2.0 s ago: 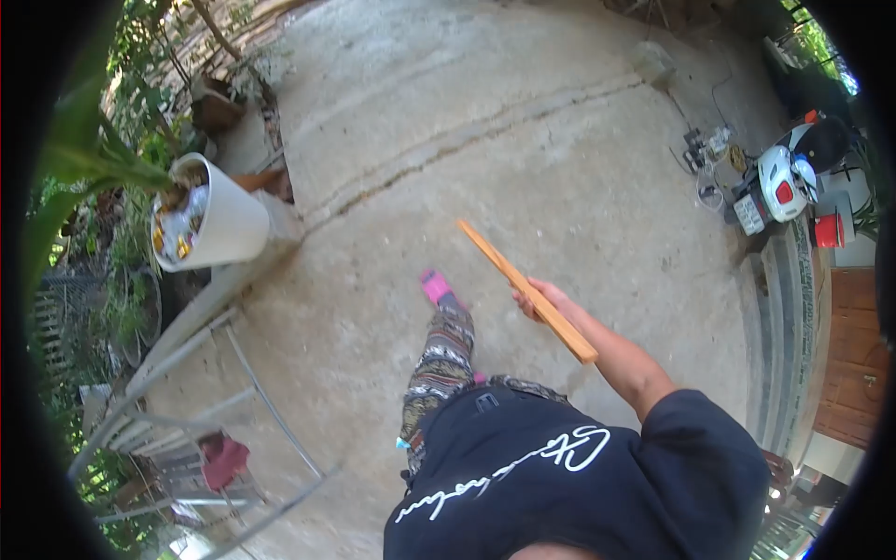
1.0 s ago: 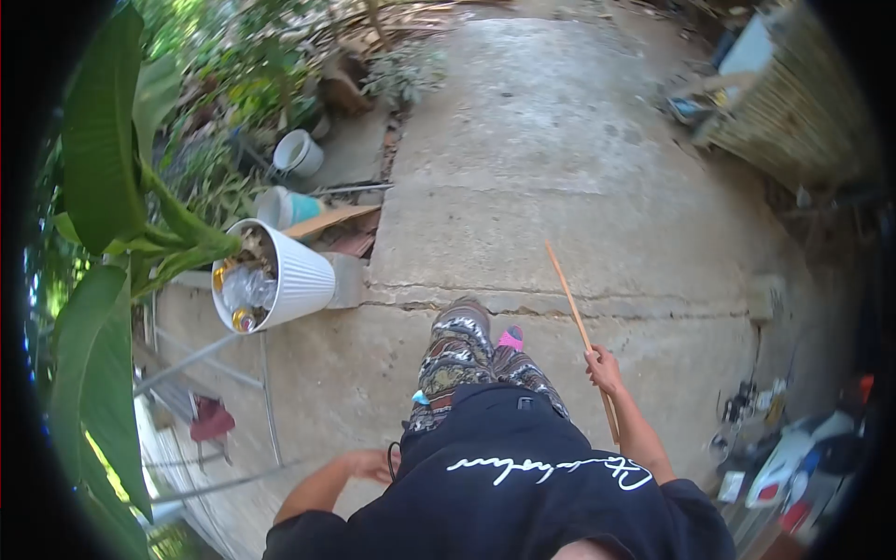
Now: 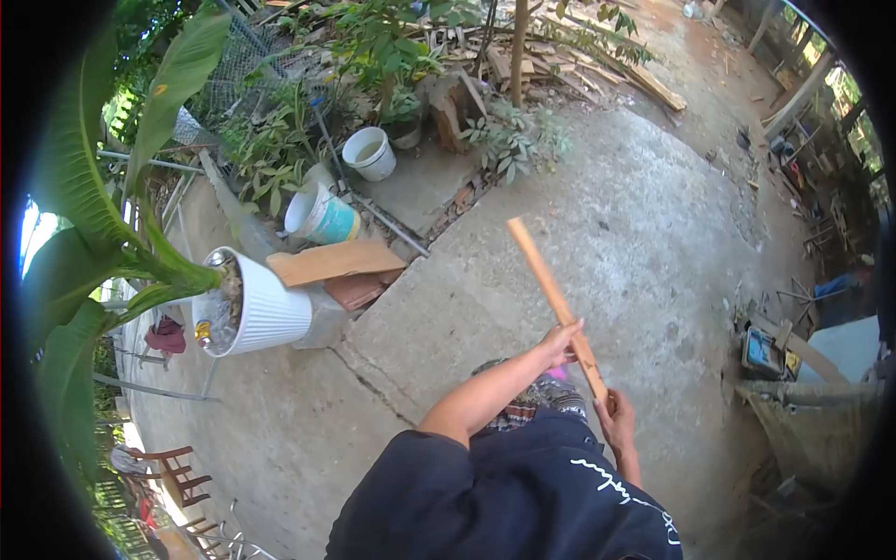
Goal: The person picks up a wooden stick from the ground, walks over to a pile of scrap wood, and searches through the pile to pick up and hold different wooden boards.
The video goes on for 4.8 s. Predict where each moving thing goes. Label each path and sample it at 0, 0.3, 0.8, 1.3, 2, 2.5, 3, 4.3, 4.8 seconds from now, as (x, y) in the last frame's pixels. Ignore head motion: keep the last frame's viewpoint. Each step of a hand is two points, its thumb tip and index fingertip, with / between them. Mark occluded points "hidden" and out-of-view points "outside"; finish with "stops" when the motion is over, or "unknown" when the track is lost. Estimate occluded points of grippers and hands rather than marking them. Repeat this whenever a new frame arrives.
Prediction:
thin orange wooden stick: (563, 311) (615, 295) (656, 211) (677, 168) (705, 127) (719, 130) (719, 111) (730, 95) (719, 80)
left hand: (580, 320)/(580, 327) (592, 274)/(600, 281) (642, 199)/(644, 206) (678, 170)/(677, 174) (694, 116)/(691, 118) (673, 136)/(671, 138) (679, 79)/(676, 79) (701, 88)/(700, 90) (692, 70)/(691, 72)
right hand: (599, 403)/(610, 392) (662, 337)/(668, 324) (702, 241)/(702, 239) (724, 200)/(724, 204) (732, 149)/(732, 156) (733, 141)/(733, 146) (729, 118)/(728, 122) (739, 100)/(740, 103) (730, 85)/(731, 87)

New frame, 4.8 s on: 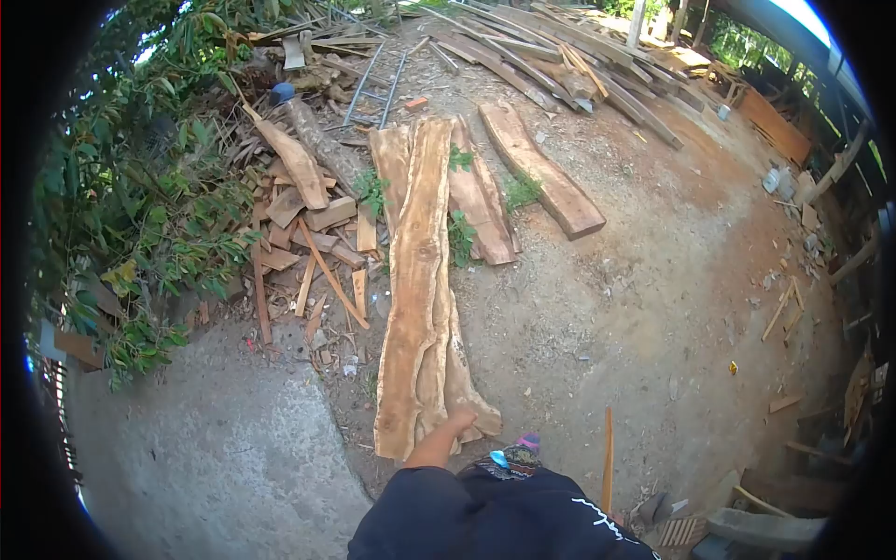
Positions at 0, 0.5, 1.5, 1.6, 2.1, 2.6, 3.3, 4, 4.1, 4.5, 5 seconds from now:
thin orange wooden stick: (608, 465) (624, 316) (580, 124) (575, 116) (540, 62) (499, 44) (421, 39) (342, 54) (337, 61) (317, 88) (278, 147)
left hand: (476, 418)/(471, 420) (513, 332)/(510, 336) (503, 124)/(501, 125) (504, 125)/(501, 125) (495, 96)/(493, 99) (468, 58)/(466, 61) (435, 56)/(436, 60) (340, 60)/(343, 61) (331, 62)/(334, 63) (310, 90)/(312, 92) (272, 147)/(277, 152)
right hand: (614, 507)/(615, 511) (652, 344)/(652, 350) (599, 128)/(601, 135) (596, 119)/(598, 125) (554, 62)/(555, 67) (516, 40)/(519, 43) (447, 30)/(449, 32) (352, 40)/(350, 43) (341, 40)/(339, 41) (301, 73)/(301, 74) (262, 122)/(262, 123)

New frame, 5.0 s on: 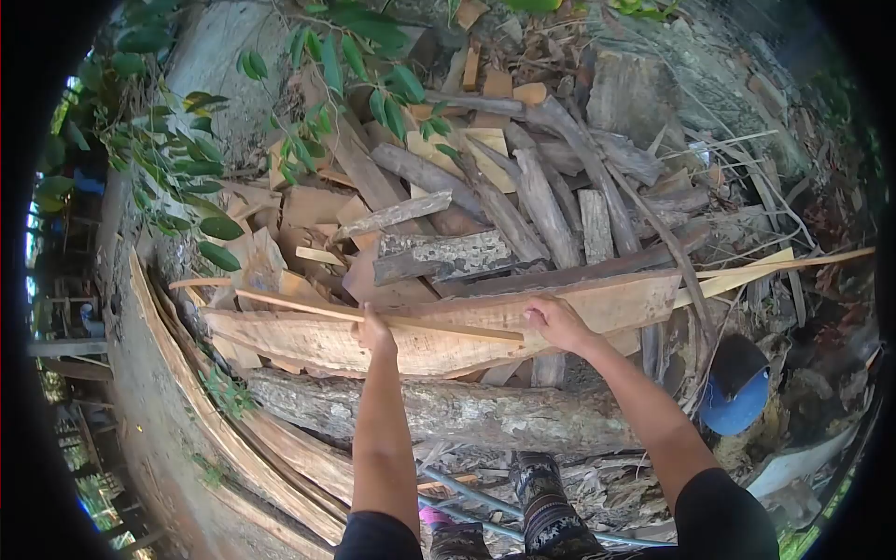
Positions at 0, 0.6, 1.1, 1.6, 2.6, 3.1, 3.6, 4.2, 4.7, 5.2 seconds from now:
thin orange wooden stick: (378, 321) (386, 308) (389, 302) (388, 301) (392, 306) (384, 375) (450, 367) (316, 433) (210, 539) outside
square yellowish wooden board: (459, 158) (459, 158) (459, 158) (450, 162) (509, 204) (565, 278) (562, 358) (432, 509) outside hidden
short grey weathered wood piece: (427, 178) (411, 169) (406, 182) (407, 198) stops
left hand: (368, 304)/(359, 311) (366, 276)/(341, 292) (361, 273)/(349, 291) (357, 273)/(350, 293) (365, 278)/(355, 295) (397, 370)/(393, 378) (510, 400)/(446, 385) (391, 488)/(388, 481) (293, 558)/(271, 526) unknown
right hand: (530, 315)/(530, 313) (426, 191)/(429, 178) (418, 199)/(431, 191) (439, 183)/(438, 191) (574, 227)/(563, 225) (609, 303)/(603, 307) (587, 373)/(602, 373) (532, 460)/(545, 458) outside outside

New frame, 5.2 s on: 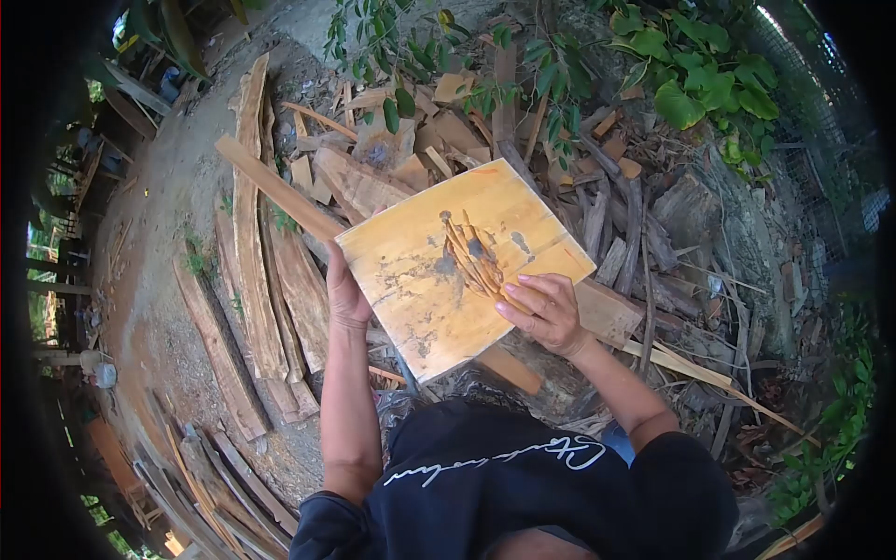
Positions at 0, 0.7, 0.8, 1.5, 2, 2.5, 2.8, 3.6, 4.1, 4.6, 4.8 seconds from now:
thin orange wooden stick: (336, 235) (417, 333) (416, 349) (402, 362) (398, 373) (411, 366) (419, 401) (416, 397) (401, 379) (416, 320) (428, 294)
square yellowish wooden board: (462, 269) (438, 310) (446, 321) (527, 330) (552, 290) (547, 291) (506, 357) stops
long tapered wood slab with bark back: (385, 199) (385, 199) (385, 199) (385, 199) (385, 199) (385, 199) (403, 206) (458, 214) (478, 249) (484, 272) (479, 281)
left hand: (322, 242)/(382, 214) (384, 283)/(410, 286) (384, 298)/(411, 305) (378, 325)/(396, 332) (367, 350)/(385, 353) (394, 348)/(409, 348) (398, 386)/(412, 385) (397, 379)/(411, 381) (396, 365)/(409, 369) (415, 308)/(426, 314) (419, 265)/(426, 274)
right hand: (518, 317)/(503, 306) (510, 321)/(502, 312) (509, 331)/(504, 322) (545, 325)/(546, 318) (576, 272)/(575, 277) (494, 283)/(498, 278) (484, 240)/(488, 225) (475, 255)/(475, 248) (460, 270)/(463, 259) (460, 272)/(466, 259) (455, 279)/(463, 264)

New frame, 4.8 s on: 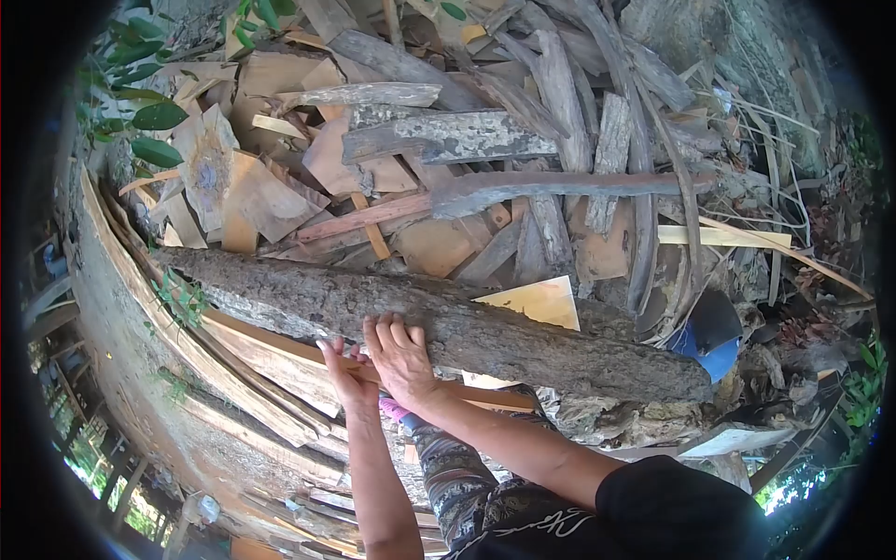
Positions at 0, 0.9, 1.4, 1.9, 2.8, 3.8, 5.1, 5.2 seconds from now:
thin orange wooden stick: (364, 372) (338, 302) (271, 234) (343, 380) (397, 408) (398, 408) (340, 494) (345, 495)
long tapered wood slab with bark back: (420, 319) (428, 276) (440, 162) (318, 181) stops
long dark grey narrow plank: (560, 185) (560, 185) (567, 204) (575, 229) (577, 268) stops
left hand: (323, 347)/(343, 338) (346, 281)/(339, 289) (234, 172)/(255, 196) (350, 366)/(349, 370) (412, 405)/(412, 407) (410, 405)/(415, 409) (337, 487)/(336, 485) (340, 487)/(340, 485)
right hand: (381, 348)/(376, 316) (527, 322)/(515, 300) (452, 103)/(447, 98) (485, 248)/(478, 213) (480, 206)/(488, 195) (483, 254)/(487, 244) (460, 516)/(465, 515) (472, 489)/(477, 488)

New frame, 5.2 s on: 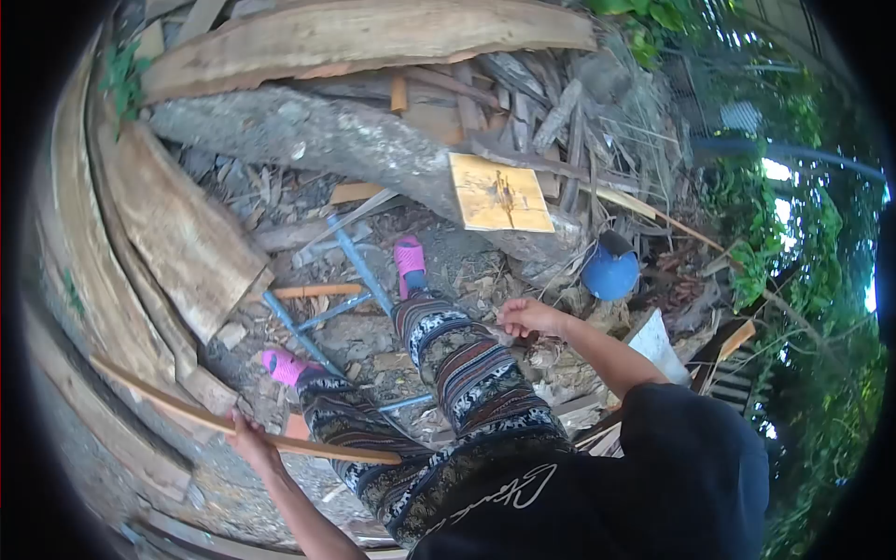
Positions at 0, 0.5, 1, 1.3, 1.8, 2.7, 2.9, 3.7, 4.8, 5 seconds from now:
thin orange wooden stick: (241, 430) (307, 337) (315, 302) (291, 329) (325, 328) (294, 173) (292, 168) (291, 169) (296, 161) (296, 161)
thick grey bark-covered log: (371, 147) (406, 176) (427, 175) (397, 208) (381, 188) (372, 173) (373, 169) (374, 162) (369, 131) (369, 131)
left hand: (234, 409)/(233, 408) (338, 301)/(337, 305) (357, 276)/(354, 277) (326, 297)/(323, 299) (351, 302)/(349, 303) (329, 107)/(296, 113) (332, 109)/(303, 111) (324, 123)/(298, 123) (331, 141)/(315, 136) (310, 312)/(300, 304)
right hand: (501, 321)/(502, 325) (587, 224)/(585, 233) (592, 218)/(568, 225) (572, 267)/(552, 277) (571, 256)/(569, 261) (421, 146)/(425, 161) (419, 146)/(422, 157) (434, 120)/(416, 125) (436, 126)/(418, 126) (436, 128)/(418, 128)

